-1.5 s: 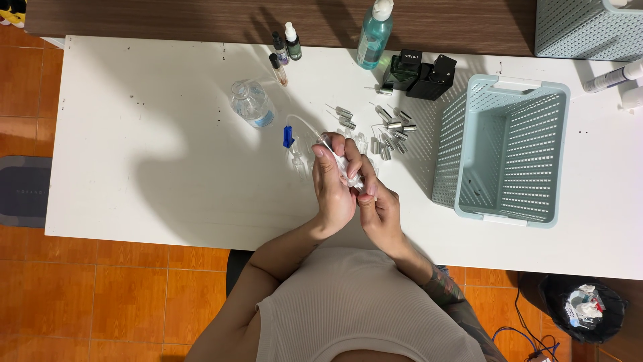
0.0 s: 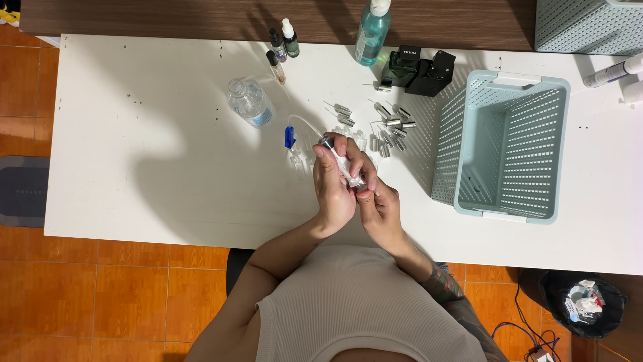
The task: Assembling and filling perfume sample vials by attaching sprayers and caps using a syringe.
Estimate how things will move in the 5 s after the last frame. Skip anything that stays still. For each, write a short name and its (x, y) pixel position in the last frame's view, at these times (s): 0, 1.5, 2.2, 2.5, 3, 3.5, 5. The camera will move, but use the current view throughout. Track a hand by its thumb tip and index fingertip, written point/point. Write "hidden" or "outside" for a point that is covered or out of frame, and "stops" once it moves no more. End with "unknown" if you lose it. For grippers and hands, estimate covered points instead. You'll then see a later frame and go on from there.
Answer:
clear plastic syringe: (344, 165) (343, 164) (337, 165) (336, 166) (338, 169) (339, 173) (370, 160)
left hand: (314, 149)/(344, 152) (314, 152)/(347, 155) (306, 147)/(335, 152) (304, 144)/(333, 149) (299, 139)/(328, 145) (295, 139)/(325, 145) (314, 139)/(338, 134)
right hand: (364, 189)/(354, 197) (361, 189)/(357, 197) (357, 188)/(355, 201) (358, 189)/(355, 200) (357, 194)/(352, 202) (359, 198)/(356, 208) (402, 203)/(403, 180)

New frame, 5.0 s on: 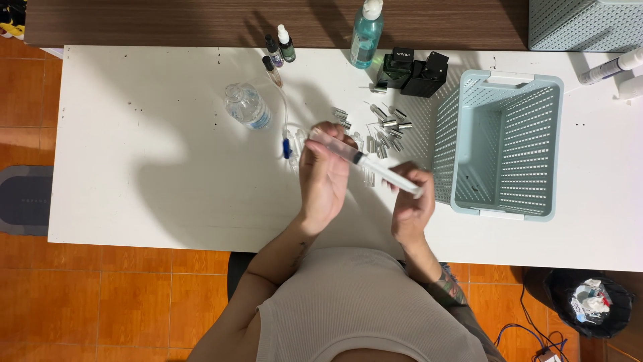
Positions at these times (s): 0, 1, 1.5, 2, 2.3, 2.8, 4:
clear plastic syringe: (364, 161) (454, 167) (460, 163) (537, 163) (426, 162) (358, 182) (373, 176)
thin clear tube with blue connector: (287, 147) (359, 188) (357, 202) (348, 207) (348, 203) (346, 197) (351, 184)
left hand: (308, 141)/(331, 136) (384, 180)/(385, 176) (387, 187)/(394, 191) (381, 200)/(380, 216) (346, 180)/(359, 191) (302, 172)/(321, 189) (347, 177)/(359, 170)
right hand: (397, 203)/(398, 180) (427, 181)/(418, 158) (439, 177)/(431, 161) (471, 181)/(494, 172) (413, 186)/(407, 170) (343, 202)/(340, 200) (346, 186)/(346, 188)

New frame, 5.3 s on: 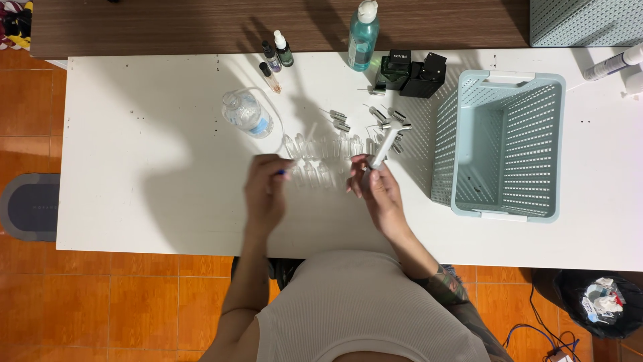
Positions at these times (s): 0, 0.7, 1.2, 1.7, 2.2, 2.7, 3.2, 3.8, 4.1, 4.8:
clear plastic syringe: (378, 159) (431, 167) (398, 199) (394, 194) (399, 190) (396, 186) (397, 188) (393, 187) (390, 185) (386, 190)
thin clear tube with blue connector: (281, 173) (229, 180) (222, 182) stops
small clear glass vial: (297, 173) (297, 173) (297, 173) (292, 175) (279, 176) (289, 163) (308, 164) (314, 165) (317, 164) (321, 167)
left hand: (278, 175)/(290, 166) (233, 179)/(235, 173) (304, 178)/(294, 166) (297, 180)/(292, 165) (289, 178)/(282, 166) (298, 174)/(288, 157) (315, 172)/(305, 147) (318, 174)/(314, 152) (323, 174)/(318, 159) (329, 177)/(325, 161)
right hand: (375, 174)/(354, 162) (405, 167)/(406, 154) (372, 205)/(382, 174) (383, 253)/(390, 169) (427, 250)/(392, 167) (415, 252)/(393, 171) (431, 254)/(391, 170) (418, 247)/(384, 165) (414, 248)/(384, 167) (412, 252)/(378, 177)

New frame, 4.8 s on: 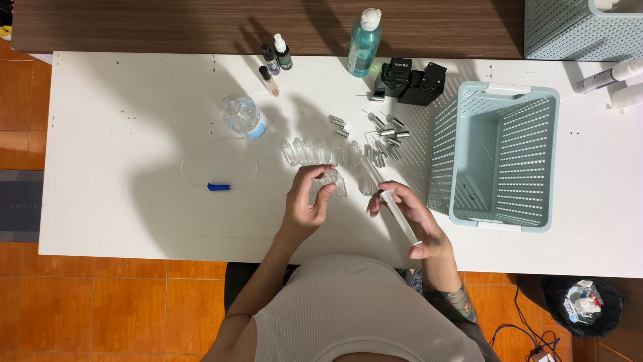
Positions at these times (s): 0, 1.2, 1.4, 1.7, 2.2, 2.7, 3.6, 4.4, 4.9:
clear plastic syringe: (389, 199) (388, 203) (407, 199) (424, 191) (420, 189) (426, 177) (430, 164) (427, 160) (425, 158)
small clear glass vial: (328, 177) (329, 177) (335, 167) (346, 160) (350, 166) (352, 169) (353, 161) stops
left hand: (332, 184)/(328, 169) (334, 182)/(331, 167) (341, 173)/(338, 156) (351, 166)/(350, 148) (352, 171)/(353, 154) (359, 177)/(354, 159) (361, 170)/(353, 153) stops
right hand: (415, 262)/(381, 185) (420, 264)/(381, 186) (460, 262)/(397, 181) (499, 238)/(410, 172) (500, 230)/(410, 173) (513, 191)/(407, 169) (520, 168)/(414, 159) (510, 161)/(420, 157) (506, 154)/(424, 155)

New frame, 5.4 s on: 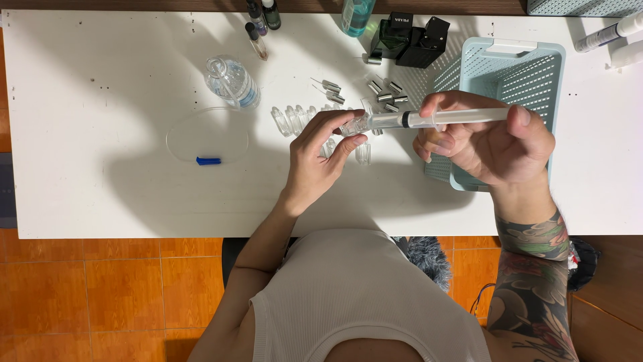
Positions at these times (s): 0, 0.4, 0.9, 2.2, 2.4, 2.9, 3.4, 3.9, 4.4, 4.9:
clear plastic syringe: (430, 119) (430, 120) (432, 121) (445, 119) (440, 122) (369, 136) (221, 54) (208, 50) (201, 50) (203, 54)
small clear glass vial: (354, 126) (354, 127) (356, 127) (273, 145) stops
left hand: (361, 135)/(356, 117) (362, 136)/(356, 118) (362, 136)/(357, 117) (280, 149)/(273, 138) stops
right hand: (516, 111)/(432, 125) (512, 115)/(434, 122) (508, 116)/(430, 115) (429, 169)/(436, 122) (423, 170)/(430, 130) (358, 179)/(357, 145) (245, 44)/(217, 35) (216, 35)/(200, 43) (206, 34)/(193, 45) (209, 42)/(196, 46)

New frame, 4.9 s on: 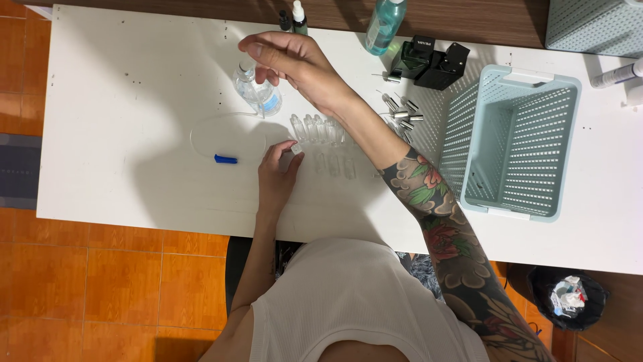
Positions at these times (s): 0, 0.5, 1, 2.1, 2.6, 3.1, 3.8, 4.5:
clear plastic syringe: (247, 60) (269, 62) (415, 154) hidden hidden (421, 178) stops
small clear glass vial: (295, 149) (297, 149) (299, 149) (296, 146) (313, 143) (362, 145) (378, 150) (382, 150)
silver sprayer cap: (410, 134) (410, 134) (410, 134) (411, 138) (416, 146) (425, 136) (419, 141) (415, 142)
left hand: (299, 156)/(296, 144) (301, 157)/(296, 145) (306, 153)/(298, 142) (304, 149)/(295, 139) (321, 148)/(314, 135) (367, 150)/(365, 133) (383, 157)/(384, 137) (386, 156)/(388, 137)
right hand: (253, 50)/(238, 53) (282, 70)/(268, 56) (394, 179)/(396, 167) (406, 139)/(416, 132) (410, 149)/(419, 143) (413, 143)/(426, 124) (410, 146)/(421, 124) (408, 147)/(416, 127)

